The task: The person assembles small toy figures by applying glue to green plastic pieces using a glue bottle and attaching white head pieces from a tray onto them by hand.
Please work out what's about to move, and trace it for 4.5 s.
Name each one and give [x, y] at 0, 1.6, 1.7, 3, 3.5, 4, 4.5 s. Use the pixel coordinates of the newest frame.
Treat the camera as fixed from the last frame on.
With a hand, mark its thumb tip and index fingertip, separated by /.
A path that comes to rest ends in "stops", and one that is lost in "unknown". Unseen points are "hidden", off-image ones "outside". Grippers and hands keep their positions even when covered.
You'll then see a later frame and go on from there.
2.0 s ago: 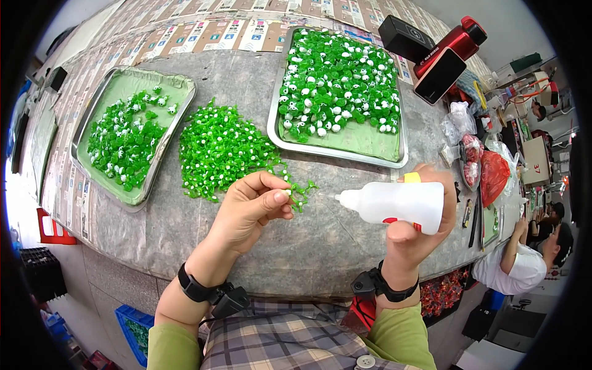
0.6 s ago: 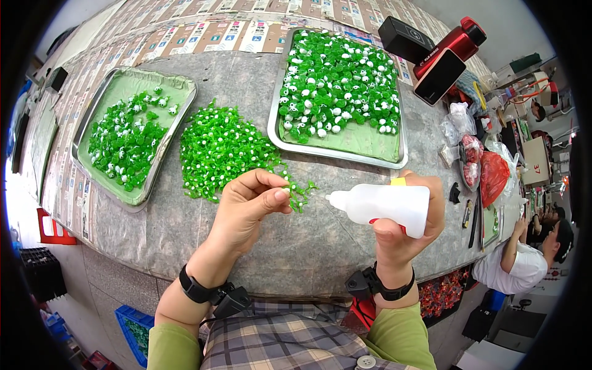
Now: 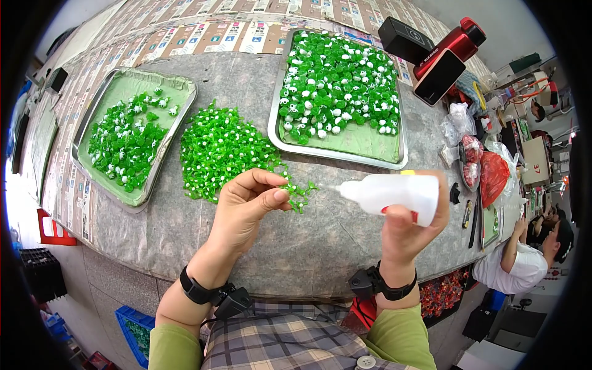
white glue bottle with red label: [394, 196] [421, 181] stops
small green plastic toy piece: [289, 189] [290, 192] [292, 195] [294, 199] [295, 199] hidden hidden
white toy head piece: [322, 133] [305, 191] [304, 196] [306, 197] [305, 197] hidden hidden
left hand: [282, 192]/[282, 181] [280, 192]/[282, 183] [283, 193]/[285, 184] [291, 204]/[289, 197] [293, 205]/[290, 198] [201, 153]/[208, 146] [304, 211]/[300, 202]
right hand: [383, 215]/[409, 180] [317, 188]/[320, 172] [314, 198]/[314, 181] [311, 203]/[307, 185] [310, 201]/[302, 187] [310, 201]/[315, 194] [461, 177]/[462, 173]

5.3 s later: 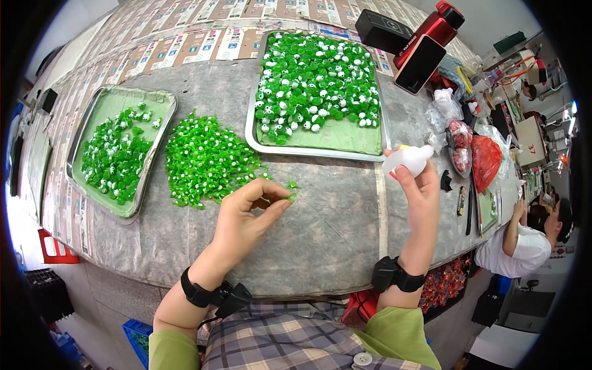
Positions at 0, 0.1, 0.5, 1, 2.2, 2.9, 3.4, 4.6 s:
white glue bottle with red label: [407, 161] [381, 165] [308, 179] [314, 181] [347, 207] [360, 203] [352, 205] [403, 170]
small green plastic toy piece: [290, 200] [287, 198] [281, 197] [274, 195] [271, 195] [272, 193] [270, 190] [266, 186]
left hand: [285, 205]/[283, 196] [285, 205]/[284, 195] [280, 199]/[280, 190] [269, 196]/[273, 186] [264, 193]/[265, 190] [263, 192]/[265, 190] [263, 192]/[263, 182] [256, 188]/[258, 180]
right hand: [397, 166]/[402, 149] [375, 176]/[375, 150] [302, 196]/[297, 171] [316, 193]/[303, 169] [316, 231]/[361, 189] [326, 225]/[367, 186] [321, 223]/[361, 187] [338, 128]/[343, 116]

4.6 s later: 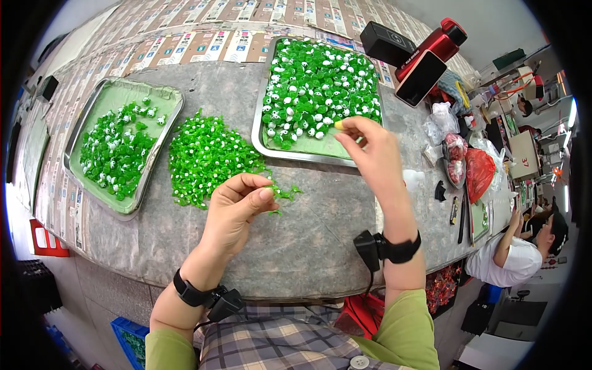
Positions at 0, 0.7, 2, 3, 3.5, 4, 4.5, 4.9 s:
small green plastic toy piece: [274, 189] [282, 196] [284, 196] [286, 203] hidden hidden hidden hidden
small green plastic toy piece: hidden hidden hidden hidden [295, 190] [294, 199] [265, 183] [272, 186]
left hand: [265, 190]/[266, 183] [272, 197]/[275, 189] [275, 197]/[275, 190] [283, 208]/[279, 202] [141, 149]/[154, 132] [286, 208]/[295, 191] [260, 179]/[273, 172] [270, 188]/[281, 176]
right hand: [345, 137]/[350, 126] [304, 203]/[300, 184] [304, 205]/[301, 189] [301, 201]/[290, 192] [305, 189]/[310, 182] [301, 202]/[303, 199] [428, 179]/[445, 166] [404, 179]/[411, 165]

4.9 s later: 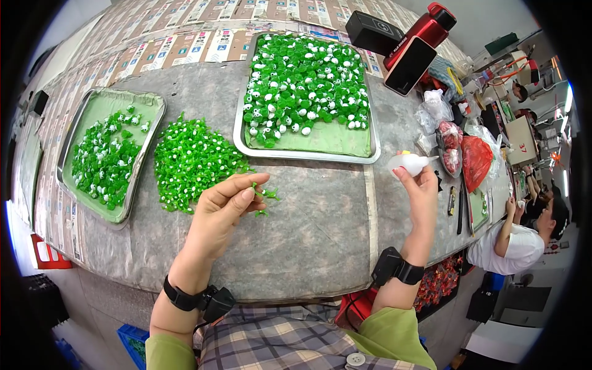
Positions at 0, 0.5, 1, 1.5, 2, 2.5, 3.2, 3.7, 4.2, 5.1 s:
white glue bottle with red label: [408, 165] [349, 194] [324, 208] [334, 200] [336, 204] [342, 196] [405, 171] [400, 173] stops
small green plastic toy piece: [254, 187] [259, 196] [259, 198] [260, 196] [259, 194] [258, 193] [255, 190] [253, 188] [265, 195] [262, 195]
white toy head piece: [306, 130] [306, 130] [306, 130] [306, 130] [306, 130] [306, 130] [306, 130] [309, 132] [279, 193] [272, 196]
left hand: [251, 189]/[264, 176] [251, 197]/[253, 191] [250, 196]/[252, 193] [248, 195]/[252, 196] [250, 195]/[251, 187] [250, 195]/[249, 184] unknown
right hand: [397, 171]/[404, 156] [352, 218]/[381, 169] [308, 229]/[349, 187] [320, 219]/[357, 182] [324, 222]/[357, 187] [340, 209]/[368, 177] [409, 168]/[422, 157] [312, 137]/[316, 129] [287, 200]/[284, 183] [282, 203]/[279, 186]

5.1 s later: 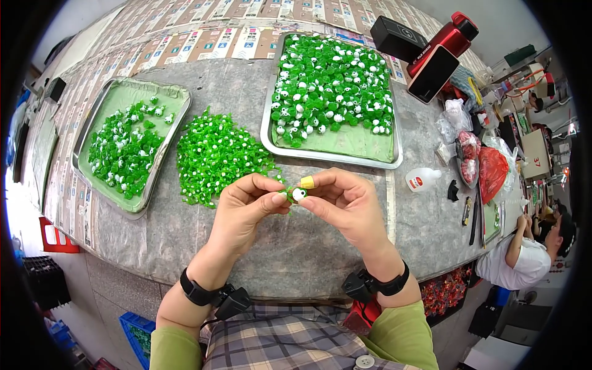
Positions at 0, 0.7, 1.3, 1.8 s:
left hand: [278, 194]/[279, 185] [288, 207]/[286, 200] [143, 150]/[155, 132] [294, 215]/[305, 195]
right hand: [308, 203]/[306, 186] [307, 205]/[296, 190] [310, 189]/[314, 179] [304, 205]/[303, 202]

